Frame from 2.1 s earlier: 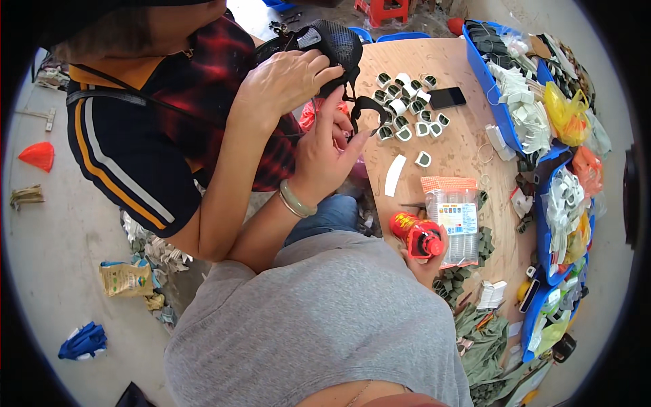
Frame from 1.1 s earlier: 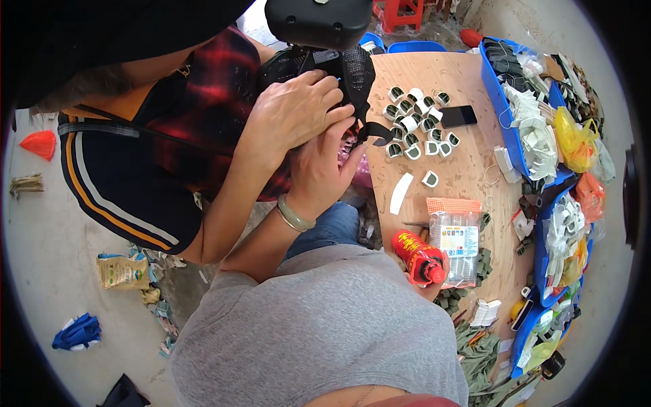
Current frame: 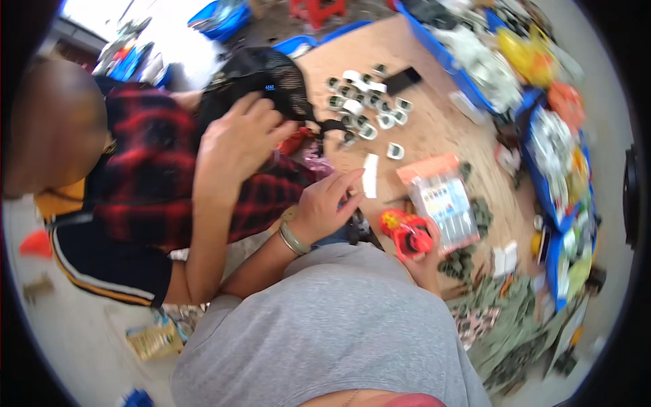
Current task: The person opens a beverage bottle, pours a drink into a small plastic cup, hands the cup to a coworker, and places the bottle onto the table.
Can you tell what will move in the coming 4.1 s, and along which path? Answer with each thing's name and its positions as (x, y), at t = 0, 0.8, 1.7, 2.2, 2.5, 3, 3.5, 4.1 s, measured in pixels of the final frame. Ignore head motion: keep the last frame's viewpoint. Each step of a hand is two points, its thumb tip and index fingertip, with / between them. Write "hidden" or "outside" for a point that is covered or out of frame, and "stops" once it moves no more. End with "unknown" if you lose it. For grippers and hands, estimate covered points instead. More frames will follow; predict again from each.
small red bottle cap: (421, 242) (413, 219) (411, 220) (416, 222) (414, 220) hidden hidden hidden
left hand: (359, 196)/(360, 166) (356, 344)/(369, 334) outside (337, 362)/(337, 354) (369, 242)/(372, 213) (405, 250)/(420, 207) stops
right hand: (396, 249)/(428, 223) (392, 239)/(424, 211) (391, 244)/(428, 215) (395, 243)/(426, 218) (393, 243)/(428, 214) (410, 227)/(422, 219) stops

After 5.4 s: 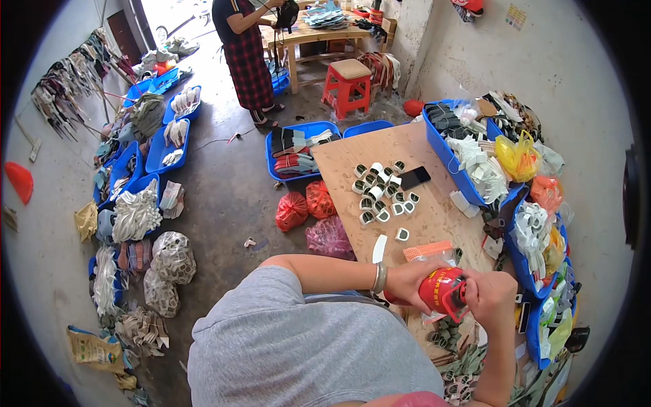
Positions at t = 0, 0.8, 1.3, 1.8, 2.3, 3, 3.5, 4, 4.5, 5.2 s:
large red beverage bottle: (435, 289) (462, 296) (462, 338) (420, 383) (429, 375) (435, 336) (427, 324) (412, 328) (356, 317) (354, 296)
small red bottle cap: (468, 295) hidden hidden hidden (474, 394) (470, 343) (467, 327) (439, 340) (411, 318) (395, 287)
left hand: (425, 313)/(452, 267) (427, 320)/(473, 282) (405, 337)/(465, 362) (395, 373)/(442, 395) (401, 372)/(453, 379) (410, 345)/(462, 328) (405, 334)/(450, 311) (393, 332)/(431, 321) (335, 316)/(379, 312) (334, 304)/(372, 286)
right hand: (474, 276)/(474, 275) (488, 294)/(498, 291) (456, 371)/(479, 361) (456, 393)/(468, 395) (444, 389)/(478, 389) (447, 359)/(469, 339) (450, 346)/(462, 321) (427, 350)/(430, 345) (403, 323)/(412, 321) (386, 302)/(391, 297)

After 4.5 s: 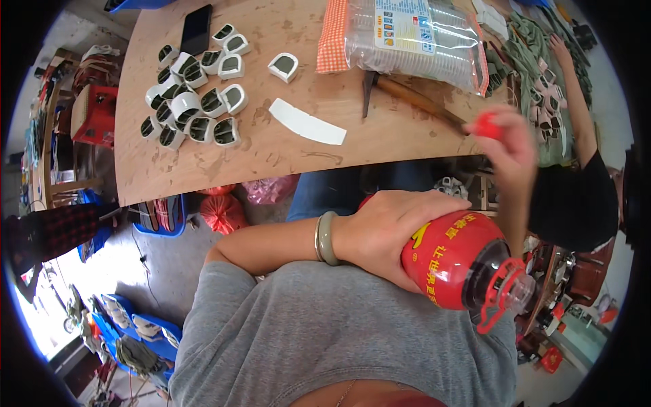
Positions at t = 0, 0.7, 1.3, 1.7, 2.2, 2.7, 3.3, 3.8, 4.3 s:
large red beverage bottle: (453, 259) (397, 237) (477, 203) (504, 204) (512, 203) (495, 190) (507, 228) (507, 235) (499, 234)
small red bottle cap: (488, 126) (388, 116) stops
small clear plastic cup: hidden hidden hidden hidden hidden hidden (500, 113) (515, 114) (513, 167)
left hand: (426, 293)/(466, 205) (393, 272)/(392, 192) (464, 253)/(474, 157) (483, 247)/(506, 167) (488, 244)/(524, 163) (480, 150)/(473, 105) (499, 128)/(501, 92) (518, 131)/(514, 103) (508, 179)/(519, 157)
right hand: (481, 142)/(491, 124) (411, 146)/(405, 131) (436, 166)/(453, 133) (457, 173)/(475, 144) unknown

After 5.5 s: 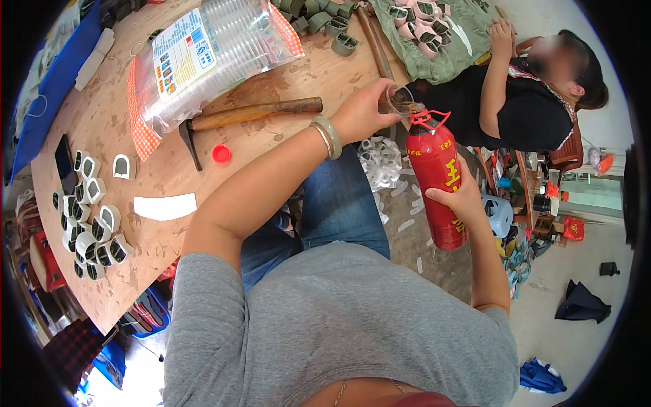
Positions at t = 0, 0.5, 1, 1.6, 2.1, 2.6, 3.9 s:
large red beverage bottle: (437, 178) (438, 178) (439, 178) (438, 177) (424, 172) (439, 182) (444, 195)
small clear plastic cup: (397, 100) (396, 100) (396, 101) (396, 102) (402, 98) (437, 86) (454, 80)
left hand: (400, 118)/(395, 86) (399, 118)/(394, 87) (400, 119)/(396, 89) (400, 119)/(397, 88) (409, 118)/(408, 89) (443, 102)/(439, 76) (454, 94)/(454, 72)
right hand: (428, 191)/(447, 152) (429, 192)/(448, 152) (430, 192)/(448, 154) (428, 191)/(447, 152) (412, 188)/(438, 149) (421, 195)/(450, 168) (427, 210)/(454, 186)

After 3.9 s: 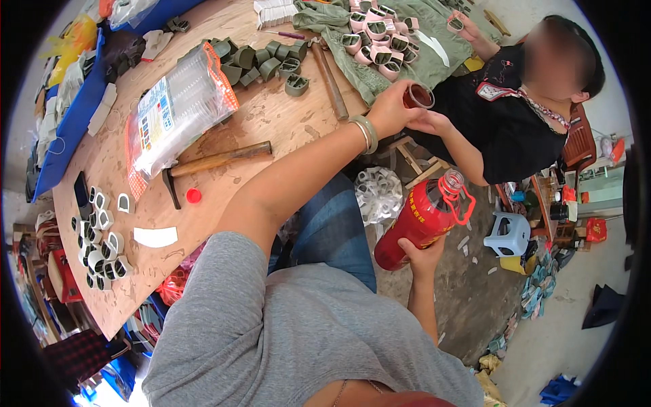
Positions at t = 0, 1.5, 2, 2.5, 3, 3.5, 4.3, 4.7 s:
large red beverage bottle: (419, 222) (421, 205) (400, 187) (383, 187) (254, 192) (104, 271) (88, 299) (120, 221)
left hand: (420, 111)/(417, 88) (405, 163)/(400, 123) (338, 258)/(340, 244) (343, 262)/(343, 247) (217, 267)/(209, 201) (166, 302)/(106, 272) (135, 316)/(91, 295) (192, 272)/(126, 218)
right hand: (398, 239)/(432, 211) (414, 213)/(437, 193) (394, 194)/(417, 173) (380, 194)/(409, 162) (259, 217)/(258, 146) (126, 312)/(97, 244) (116, 336)/(71, 270) (133, 294)/(119, 176)

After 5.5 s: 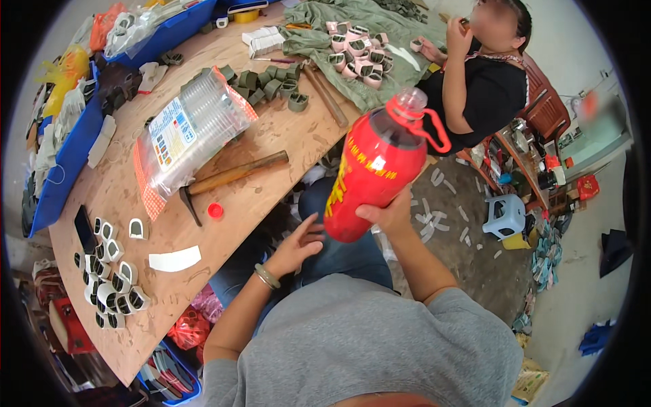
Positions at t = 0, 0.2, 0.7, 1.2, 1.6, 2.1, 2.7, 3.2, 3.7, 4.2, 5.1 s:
large red beverage bottle: (373, 173) (386, 160) (402, 158) (422, 152) (416, 154) (421, 154) (416, 154) (412, 153) (410, 154) (412, 158) (418, 157)
left hand: (319, 244)/(311, 211) (298, 243)/(291, 233) (298, 249)/(290, 242) (297, 248)/(291, 241) (297, 247)/(290, 240) (298, 246)/(292, 240) (296, 247)/(291, 241) (297, 246)/(291, 241) (302, 244)/(295, 240) (303, 244)/(296, 240) (295, 246)/(291, 242)
right hand: (354, 211)/(377, 155) (367, 188)/(389, 144) (395, 179)/(404, 142) (425, 181)/(422, 128) (417, 179)/(419, 133) (419, 176)/(426, 137) unknown

